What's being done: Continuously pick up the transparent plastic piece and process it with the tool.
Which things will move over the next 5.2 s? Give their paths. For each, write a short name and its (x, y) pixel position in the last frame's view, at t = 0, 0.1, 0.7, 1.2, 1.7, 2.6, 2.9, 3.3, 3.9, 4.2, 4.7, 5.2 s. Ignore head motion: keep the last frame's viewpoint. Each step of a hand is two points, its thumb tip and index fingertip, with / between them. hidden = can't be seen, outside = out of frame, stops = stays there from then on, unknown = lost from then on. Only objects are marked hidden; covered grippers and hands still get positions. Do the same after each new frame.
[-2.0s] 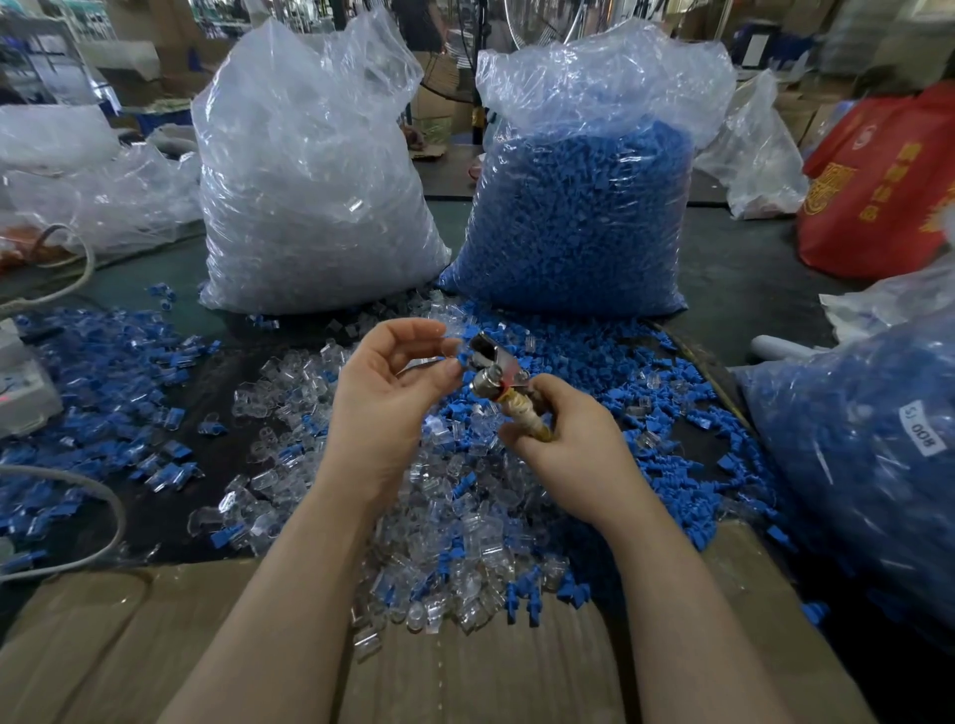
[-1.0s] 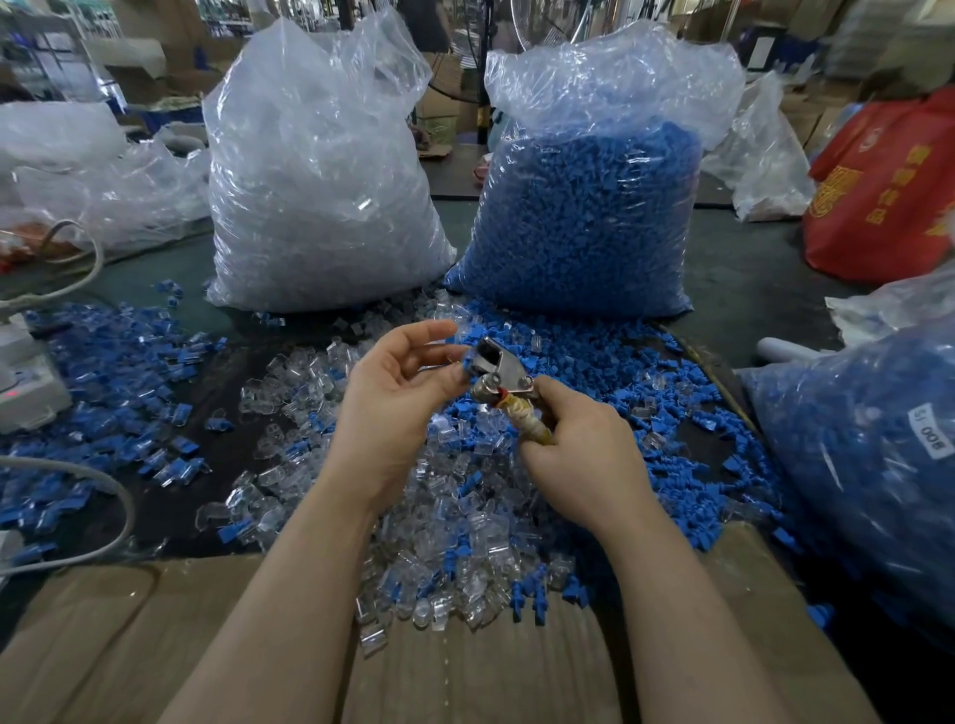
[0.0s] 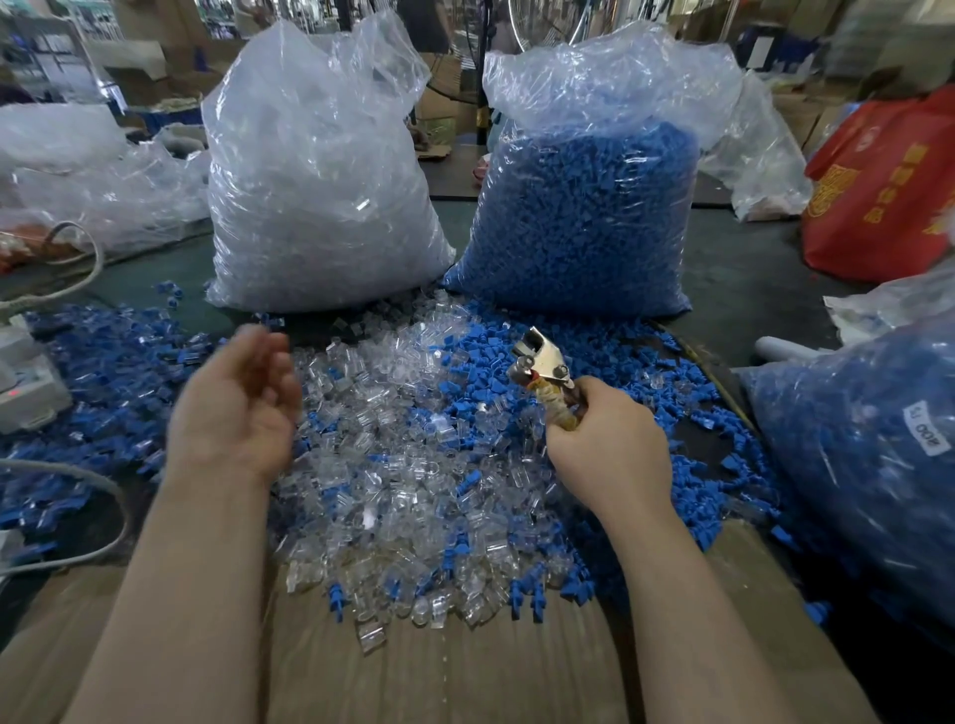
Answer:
metal pliers with taped handle: (548, 381) (546, 378) (531, 381) (515, 380) (545, 362) (567, 339) (561, 341) (570, 341) (554, 347) (540, 355) stops
transparent plastic piece: hidden hidden hidden hidden hidden (480, 370) (495, 375) (498, 371) (499, 381) (502, 379) (508, 371) (505, 372)
small blue plastic insert: hidden hidden (478, 469) (492, 403) hidden hidden hidden hidden hidden hidden hidden hidden
left hand: (253, 324)/(264, 325) (396, 355)/(397, 354) (479, 473)/(480, 468) (491, 423)/(505, 398) (504, 475)/(523, 468) (483, 375)/(488, 356) (496, 379)/(495, 359) (502, 387)/(503, 360) (512, 394)/(509, 359) (515, 393)/(510, 369) (513, 385)/(504, 363) (511, 384)/(504, 362)
right hand: (555, 414)/(568, 424) (552, 411)/(567, 420) (532, 410)/(549, 419) (500, 407)/(505, 408) (527, 389)/(544, 408) (531, 367)/(536, 388) (526, 369)/(533, 391) (533, 365)/(539, 389) (519, 372)/(532, 395) (511, 384)/(534, 403) (519, 379)/(528, 394) (516, 378)/(526, 397)

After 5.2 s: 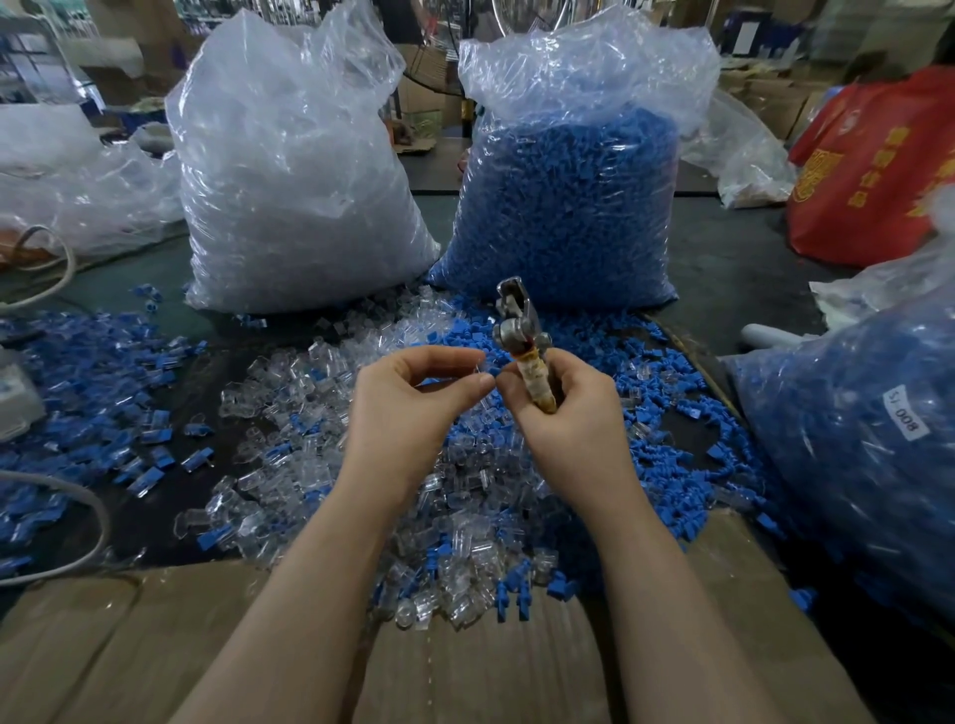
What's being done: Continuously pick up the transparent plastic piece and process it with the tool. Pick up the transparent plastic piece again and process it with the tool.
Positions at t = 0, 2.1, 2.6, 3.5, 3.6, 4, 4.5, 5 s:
metal pliers with taped handle: (524, 345) (534, 370) (532, 374) (527, 375) (528, 371) (519, 374) (518, 369) (511, 368)
transparent plastic piece: (485, 367) hidden (135, 501) stops
small blue plastic insert: hidden hidden hidden hidden hidden hidden (472, 408) (482, 390)
right hand: (496, 373)/(507, 392) (532, 411)/(543, 412) (530, 406)/(545, 416) (526, 406)/(537, 415) (527, 404)/(539, 416) (517, 406)/(535, 418) (511, 402)/(526, 415) (495, 403)/(497, 396)

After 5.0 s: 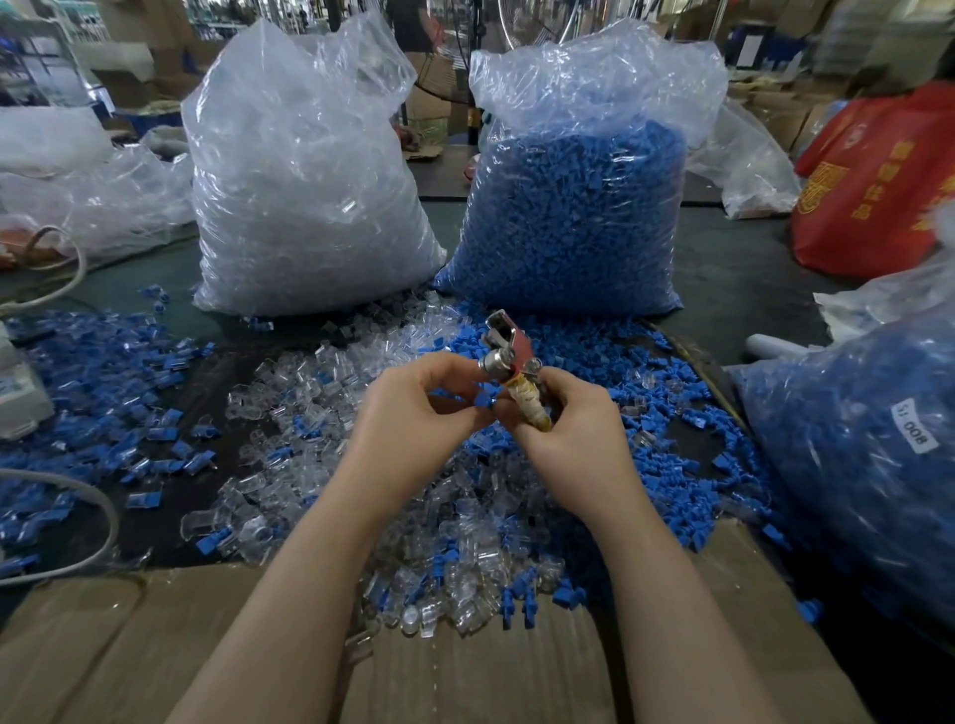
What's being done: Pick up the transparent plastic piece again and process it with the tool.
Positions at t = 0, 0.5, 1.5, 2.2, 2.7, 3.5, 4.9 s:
metal pliers with taped handle: (516, 373) (518, 366) (542, 354) (549, 349) (542, 350) (541, 352) (520, 385)
transparent plastic piece: hidden hidden (471, 418) (476, 385) (488, 381) (495, 376) (477, 354)
left hand: (495, 413)/(495, 387) (488, 404)/(497, 391) (486, 425)/(467, 423) (493, 396)/(467, 351) (505, 390)/(496, 362) (506, 386)/(498, 365) (483, 372)/(465, 340)
right hand: (499, 408)/(502, 401) (491, 398)/(499, 402) (510, 381)/(520, 386) (504, 374)/(515, 377) (504, 374)/(515, 383) (511, 377)/(517, 383) (507, 420)/(501, 404)

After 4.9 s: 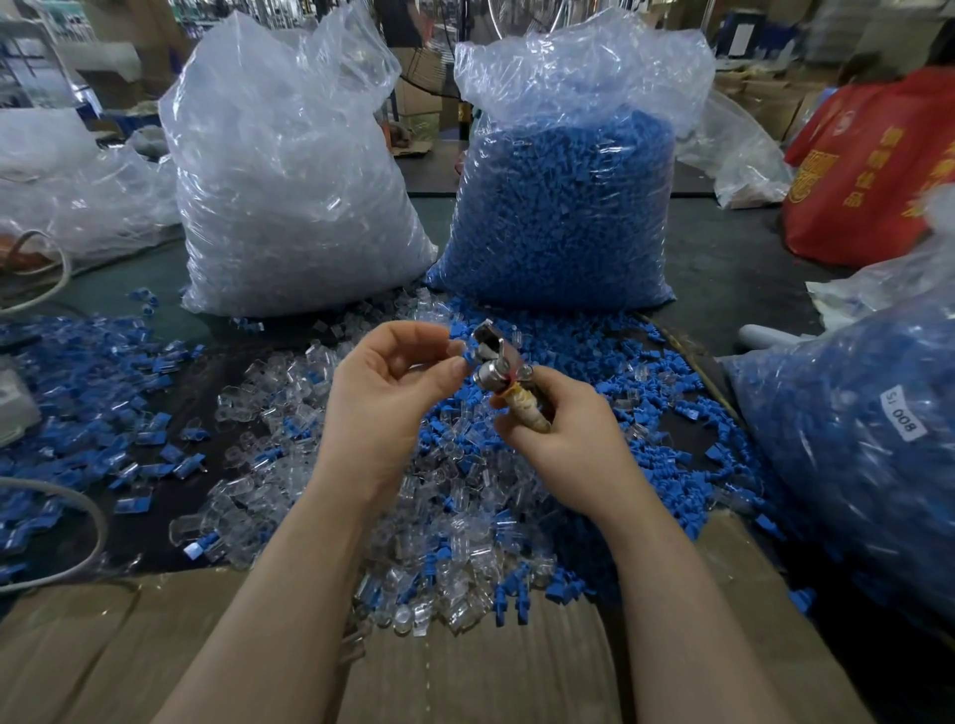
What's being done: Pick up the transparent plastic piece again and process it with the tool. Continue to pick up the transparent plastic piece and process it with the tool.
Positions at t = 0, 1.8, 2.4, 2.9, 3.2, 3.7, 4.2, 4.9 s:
metal pliers with taped handle: (509, 381) (517, 377) (519, 375) (519, 375) (517, 375) (508, 376) (508, 373) (525, 361)
transparent plastic piece: (464, 351) (175, 353) hidden hidden hidden hidden hidden hidden
small blue plastic insert: hidden hidden hidden hidden (468, 462) (484, 406) hidden hidden
left hand: (470, 369)/(452, 337) (174, 342)/(200, 341) (475, 429)/(485, 403) (472, 455)/(480, 440) (477, 459)/(475, 449) (491, 417)/(491, 403) (452, 432)/(447, 431) (472, 407)/(470, 393)
right hand: (496, 416)/(491, 400) (517, 413)/(518, 407) (524, 412)/(530, 415) (520, 410)/(530, 414) (518, 408)/(525, 412) (489, 402)/(494, 395) (493, 395)/(503, 393) (500, 383)/(512, 389)

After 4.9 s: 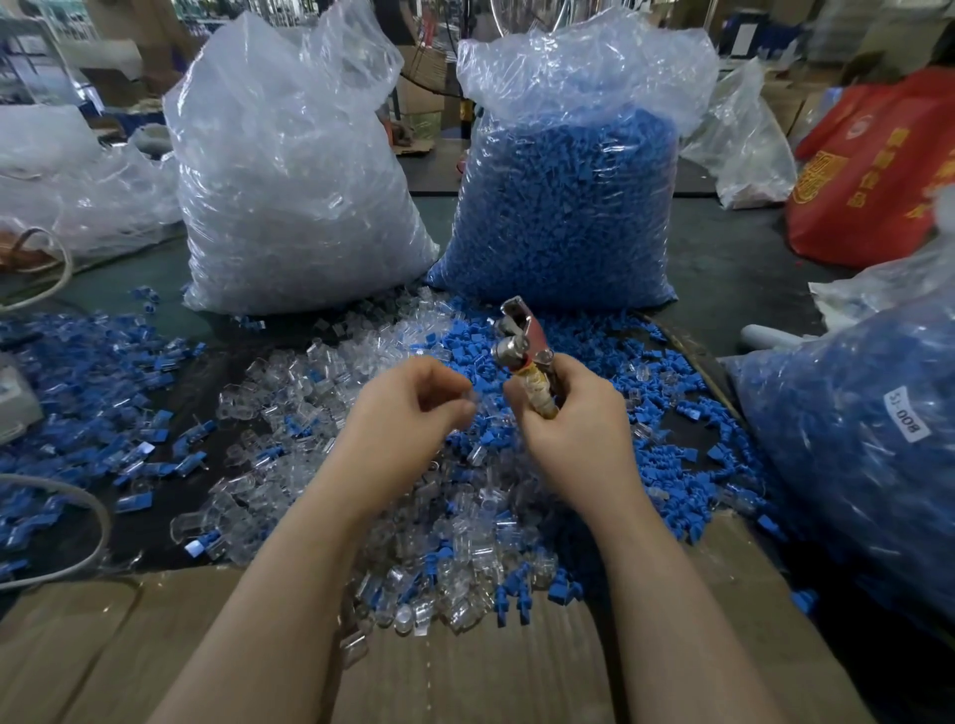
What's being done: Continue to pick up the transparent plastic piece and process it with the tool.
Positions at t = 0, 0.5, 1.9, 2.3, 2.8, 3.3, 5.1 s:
metal pliers with taped handle: (527, 360) (535, 349) (519, 357) (530, 353) (507, 382) (502, 388) (518, 379)
transparent plastic piece: (472, 397) (471, 386) (480, 378) (466, 363) (463, 350) (465, 357) hidden
left hand: (474, 405)/(472, 392) (486, 405)/(462, 363) (491, 390)/(483, 368) (475, 379)/(464, 354) (463, 367)/(446, 335) (465, 375)/(450, 335) (223, 337)/(231, 342)
right hand: (502, 381)/(514, 388) (502, 370)/(512, 389) (492, 382)/(502, 393) (502, 378)/(508, 387) (492, 410)/(496, 400) (496, 421)/(495, 414) (519, 417)/(523, 408)

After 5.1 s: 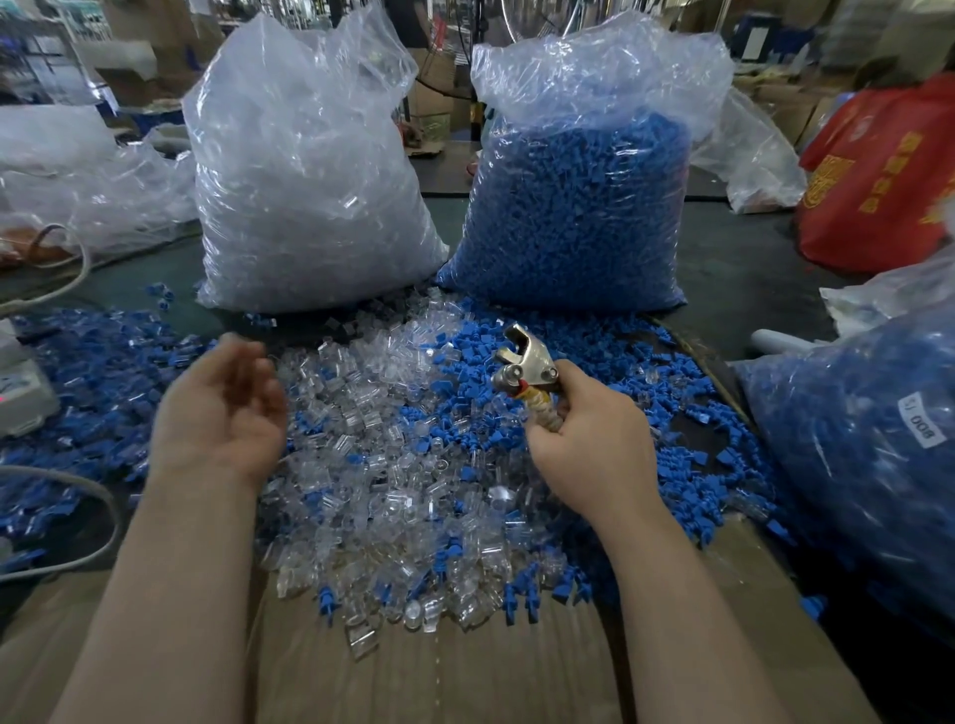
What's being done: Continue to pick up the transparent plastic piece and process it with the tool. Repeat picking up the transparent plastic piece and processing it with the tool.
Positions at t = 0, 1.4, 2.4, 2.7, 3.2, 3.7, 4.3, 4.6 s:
metal pliers with taped handle: (530, 379) (531, 376) (530, 370) (538, 366) (551, 355) (543, 357) stops
left hand: (241, 333)/(248, 338) (453, 416)/(455, 401) (493, 392)/(494, 378) (498, 395)/(501, 377) (461, 441)/(475, 433) (448, 444)/(477, 440) (489, 409)/(475, 395) (491, 407)/(475, 378)
right hand: (530, 417)/(534, 408) (533, 414)/(534, 407) (516, 399)/(520, 389) (512, 388)/(513, 386) (522, 375)/(533, 386) (518, 379)/(526, 381) (515, 379)/(526, 388) (506, 382)/(516, 384)

